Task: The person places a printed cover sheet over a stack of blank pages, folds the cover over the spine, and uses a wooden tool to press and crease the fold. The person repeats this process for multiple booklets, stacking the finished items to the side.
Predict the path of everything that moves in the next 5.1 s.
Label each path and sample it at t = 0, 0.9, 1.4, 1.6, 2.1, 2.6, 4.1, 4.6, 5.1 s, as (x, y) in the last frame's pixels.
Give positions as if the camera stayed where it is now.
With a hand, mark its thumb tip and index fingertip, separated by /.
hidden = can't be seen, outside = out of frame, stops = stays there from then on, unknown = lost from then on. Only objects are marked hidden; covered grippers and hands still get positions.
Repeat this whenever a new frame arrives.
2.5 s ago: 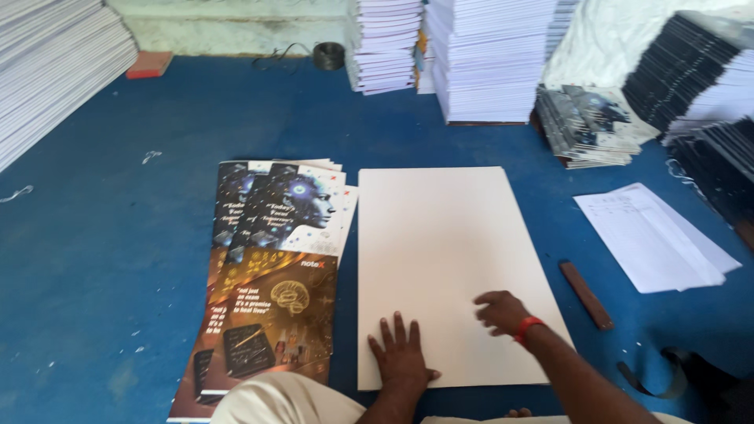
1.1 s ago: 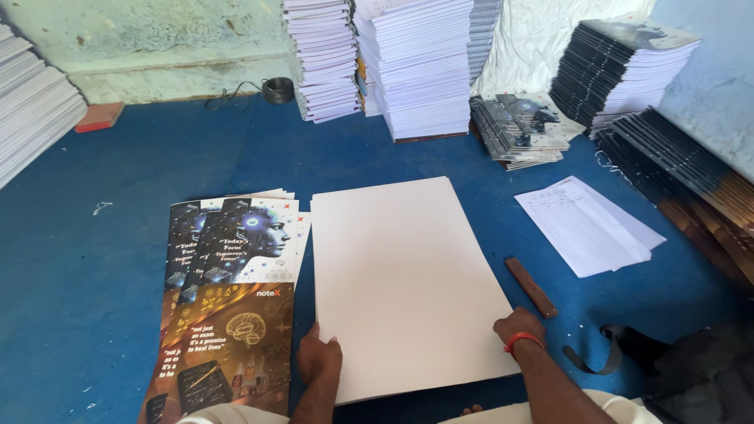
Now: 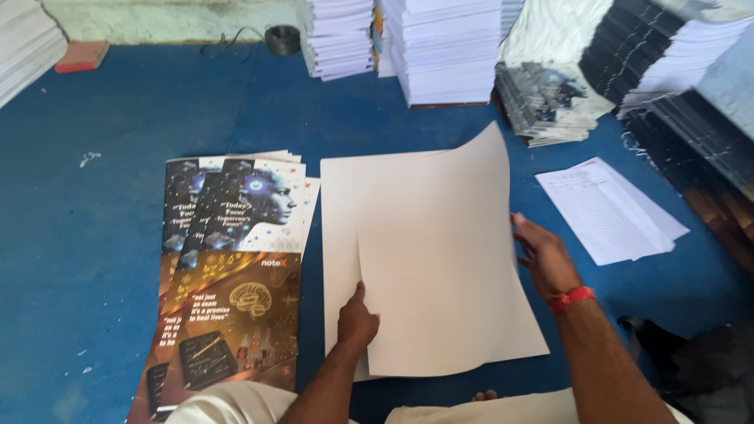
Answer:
printed notebook cover sheet: (438, 261) (430, 247) (411, 240) stops
left hand: (377, 316)/(357, 282) (377, 309)/(359, 274) (363, 284)/(363, 279) (368, 270)/(361, 269) (369, 269)/(366, 272) (371, 273)/(366, 275) (378, 296)/(367, 284) stops
right hand: (517, 224)/(513, 217) (442, 193)/(450, 170) (382, 260)/(385, 221) (382, 268)/(382, 230) (379, 274)/(378, 238) (397, 243)/(405, 199) (395, 246)/(405, 203) (412, 305)/(402, 247) (415, 313)/(403, 255)

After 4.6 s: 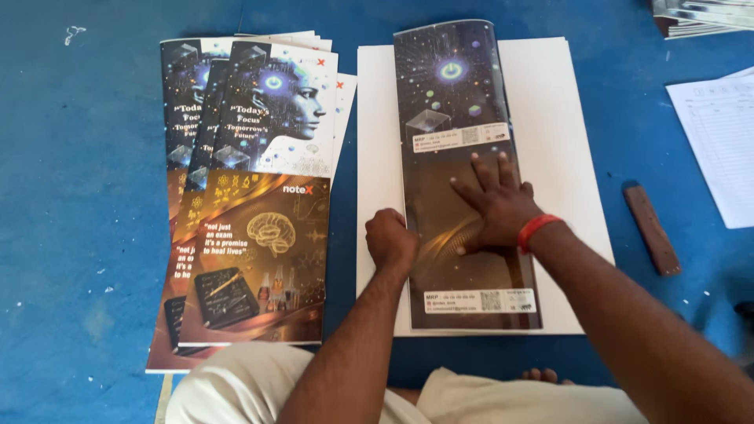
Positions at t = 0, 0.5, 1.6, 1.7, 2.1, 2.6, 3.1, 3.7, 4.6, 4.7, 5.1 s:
printed notebook cover sheet: (462, 174) (465, 175) (460, 183) (458, 181) (456, 179) (456, 181) (452, 183) stops
brown wooden creasing tool: (652, 230) (652, 230) (652, 230) (652, 230) (652, 230) (658, 225) (530, 148) (506, 156) (526, 218) (525, 227) (523, 267)
left hand: (413, 233)/(404, 226) (418, 233)/(404, 227) (425, 220)/(426, 186) (438, 215)/(433, 194) (438, 243)/(449, 172) (435, 210)/(457, 166) (434, 214)/(453, 165) (435, 215)/(458, 169) (438, 226)/(458, 168) (437, 226)/(456, 169) (435, 214)/(456, 169)
right hand: (461, 255)/(454, 182) (465, 267)/(456, 192) (460, 268)/(451, 196) (458, 267)/(451, 195) (545, 220)/(546, 179) (649, 244)/(670, 228) (550, 162)/(528, 145) (523, 163)/(503, 150) (560, 219)/(527, 209) (561, 229)/(526, 218) (557, 267)/(523, 260)

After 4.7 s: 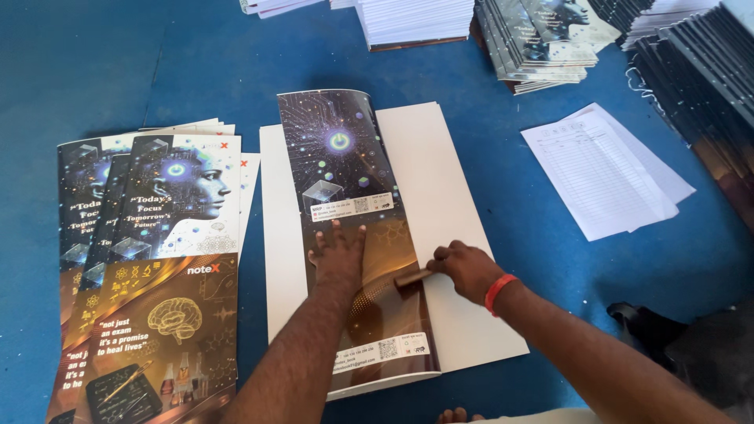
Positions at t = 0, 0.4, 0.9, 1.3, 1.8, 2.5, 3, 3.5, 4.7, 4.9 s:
brown wooden creasing tool: (429, 272) (432, 311) (434, 357) (438, 370) (438, 315) (407, 203) (397, 161) (400, 139) (438, 141) (438, 141)
left hand: (351, 282)/(363, 226) (348, 271)/(362, 226) (344, 271)/(361, 227) (348, 274)/(362, 228) (345, 266)/(360, 234) (337, 339)/(350, 241) (342, 340)/(349, 242) (342, 338)/(349, 243) (313, 195)/(283, 184) (313, 169)/(296, 172)
right hand: (460, 269)/(430, 263) (462, 306)/(433, 304) (459, 347)/(430, 340) (456, 363)/(435, 362) (456, 318)/(443, 315) (418, 207)/(418, 202) (407, 165)/(410, 161) (405, 146)/(411, 141) (404, 181)/(398, 173) (404, 181)/(398, 174)

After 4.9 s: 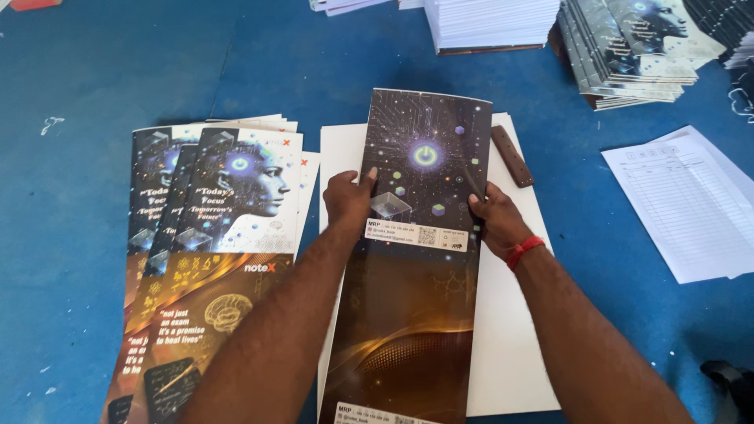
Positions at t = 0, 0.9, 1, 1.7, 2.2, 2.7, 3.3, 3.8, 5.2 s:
printed notebook cover sheet: (415, 259) (396, 265) (397, 265) (389, 269) (390, 270) (391, 268) (390, 269) (390, 267) (396, 271)
brown wooden creasing tool: (511, 155) (511, 155) (511, 155) (511, 155) (505, 148) (484, 187) (451, 216) (455, 153) (612, 249)
left hand: (372, 174)/(353, 175) (353, 197)/(345, 194) (353, 197)/(345, 194) (373, 226)/(374, 191) (376, 266)/(386, 193) (375, 258)/(386, 191) (378, 258)/(388, 192) (378, 265)/(386, 194) (382, 279)/(386, 239)
right hand: (469, 194)/(462, 185) (387, 253)/(381, 217) (384, 253)/(378, 216) (384, 256)/(377, 223) (482, 172)/(489, 155) (493, 197)/(494, 198) (464, 219)/(464, 222) (465, 160)/(469, 160) (600, 270)/(627, 245)

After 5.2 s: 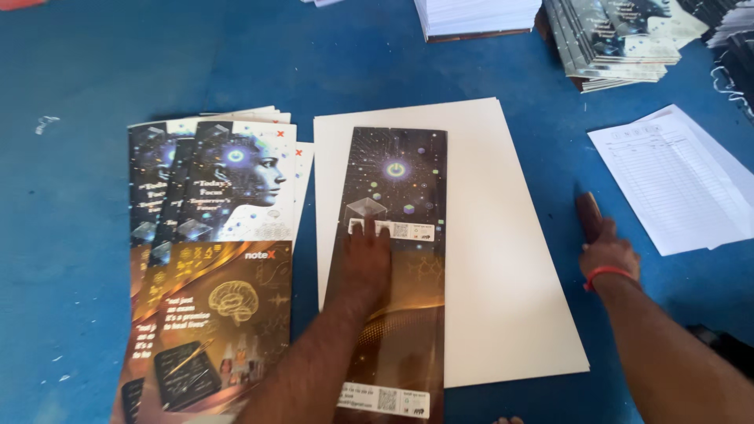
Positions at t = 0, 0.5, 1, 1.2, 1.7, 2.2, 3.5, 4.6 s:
printed notebook cover sheet: (391, 257) (397, 258) (395, 256) (419, 224) (430, 245) (414, 237) (326, 181) (225, 260)
brown wooden creasing tool: (594, 226) (620, 267) (614, 268) stops
left hand: (378, 265)/(380, 228) (465, 409)/(415, 345) (447, 379)/(441, 356) (458, 355)/(463, 306) (391, 358)/(397, 330) (383, 368)/(384, 377) (353, 343)/(383, 347) (398, 368)/(398, 365)
right hand: (584, 246)/(608, 222) (579, 298)/(585, 280) (469, 349)/(469, 342) (485, 335)/(479, 333) (498, 328)/(498, 340) (484, 340)/(486, 337) (368, 304)/(377, 256) (304, 361)/(299, 344)

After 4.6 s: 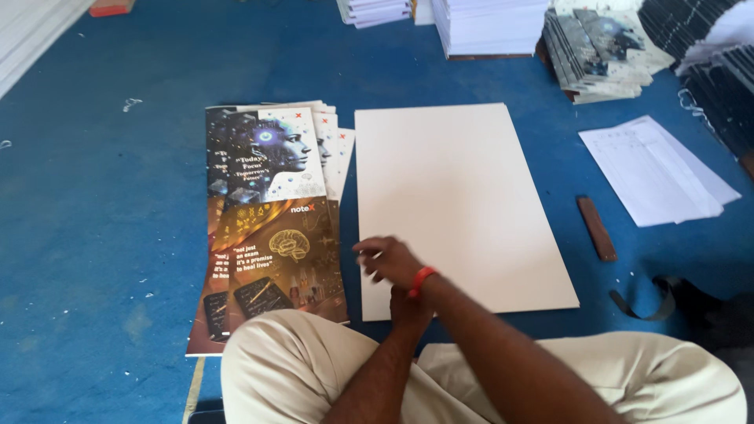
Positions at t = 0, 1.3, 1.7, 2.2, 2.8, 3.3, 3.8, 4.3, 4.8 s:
printed notebook cover sheet: (454, 203) (455, 189) (472, 189) (444, 172) (439, 163) (438, 168) (434, 171) stops
left hand: (425, 286)/(424, 287) (437, 294)/(408, 239) (435, 269)/(415, 233) (439, 251)/(430, 221) (444, 174)/(424, 151) (426, 184)/(413, 165) (399, 180)/(386, 182) (392, 188)/(381, 187) (395, 190)/(383, 189)
right hand: (361, 259)/(354, 251) (524, 248)/(562, 231) (569, 231)/(585, 193) (484, 215)/(484, 168) (420, 253)/(419, 207) (435, 169)/(440, 137) (416, 185)/(427, 143) (414, 191)/(425, 151) (414, 194)/(425, 153)

